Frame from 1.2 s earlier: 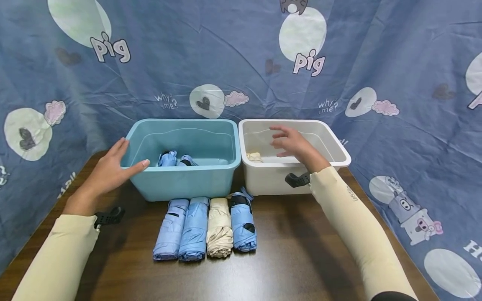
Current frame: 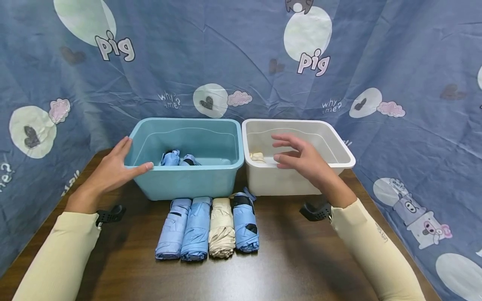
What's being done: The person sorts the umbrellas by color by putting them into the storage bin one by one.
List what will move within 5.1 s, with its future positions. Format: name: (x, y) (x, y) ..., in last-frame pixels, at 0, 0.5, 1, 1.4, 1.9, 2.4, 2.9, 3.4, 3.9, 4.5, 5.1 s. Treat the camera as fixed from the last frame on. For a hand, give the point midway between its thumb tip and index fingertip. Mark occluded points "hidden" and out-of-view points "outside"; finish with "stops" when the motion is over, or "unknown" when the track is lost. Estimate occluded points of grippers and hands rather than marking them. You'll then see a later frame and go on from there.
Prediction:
blue folded umbrella with black patches: (245, 222) (245, 222) (245, 222) (245, 222) (245, 222) (245, 222) (246, 221) (249, 220) (253, 219) (248, 211) (234, 170)
right hand: (265, 147) (253, 175) (245, 197) (239, 205) (234, 205) (231, 209) (232, 209) (236, 207) (240, 206) (235, 196) (222, 153)

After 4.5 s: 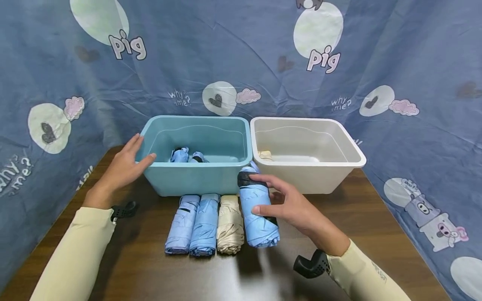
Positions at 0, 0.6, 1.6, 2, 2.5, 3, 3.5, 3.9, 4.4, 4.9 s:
blue folded umbrella with black patches: (257, 207) (244, 167) (220, 137) (215, 144) (216, 149) (217, 152) (213, 156) stops
right hand: (245, 192) (232, 149) (209, 123) (205, 132) (204, 140) (207, 142) (206, 140) (206, 140) (206, 134) (213, 131)

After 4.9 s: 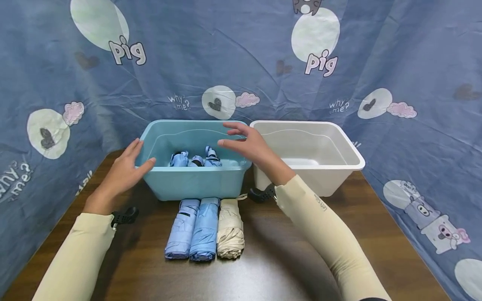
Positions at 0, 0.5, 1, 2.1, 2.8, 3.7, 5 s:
cream folded umbrella: (230, 228) (230, 228) (230, 228) (230, 228) (230, 228) (232, 227) (276, 216)
right hand: (213, 134) (225, 167) (227, 195) (218, 207) (214, 214) (219, 215) (263, 203)

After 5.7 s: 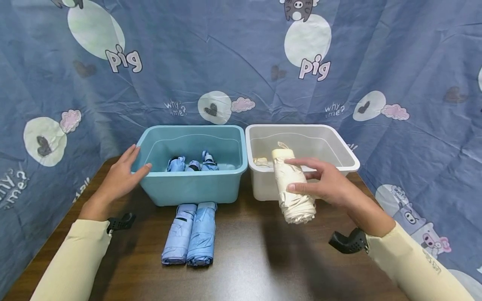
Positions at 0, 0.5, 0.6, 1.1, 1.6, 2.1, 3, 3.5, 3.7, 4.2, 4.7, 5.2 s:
cream folded umbrella: (292, 186) (296, 155) (295, 152) (289, 140) (286, 148) (284, 152) (282, 162) stops
right hand: (280, 174) (285, 146) (284, 143) (280, 132) (277, 142) (276, 149) (279, 146) (277, 140) (273, 136) (248, 156) (214, 202) (194, 215)

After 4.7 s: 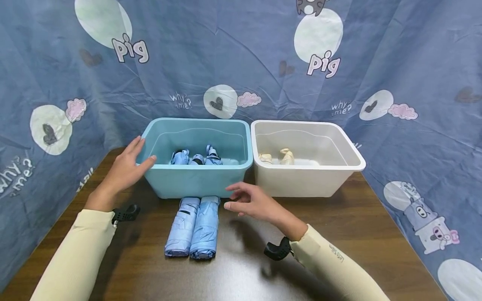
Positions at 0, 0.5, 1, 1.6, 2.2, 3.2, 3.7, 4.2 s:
sky blue folded umbrella: (206, 227) (206, 227) (205, 228) (207, 227) (211, 235) (233, 149) (232, 131) (232, 138)
right hand: (219, 198) (198, 209) (189, 216) (193, 217) (196, 224) (217, 139) (219, 122) (218, 130)

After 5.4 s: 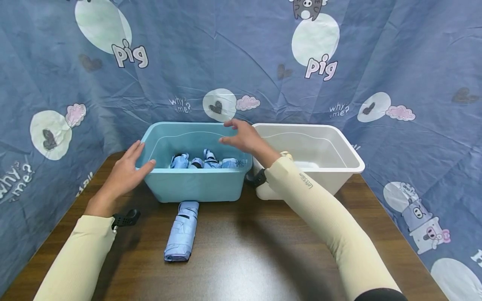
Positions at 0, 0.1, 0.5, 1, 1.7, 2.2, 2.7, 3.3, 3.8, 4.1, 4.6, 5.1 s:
periwinkle blue folded umbrella: (182, 232) (182, 232) (182, 232) (182, 232) (182, 232) (182, 232) (183, 232) (185, 231) (194, 234) stops
right hand: (215, 133) (214, 136) (210, 151) (209, 178) (194, 211) (182, 214) (172, 217) (173, 222) (179, 226) (179, 226) (181, 225) (183, 220)

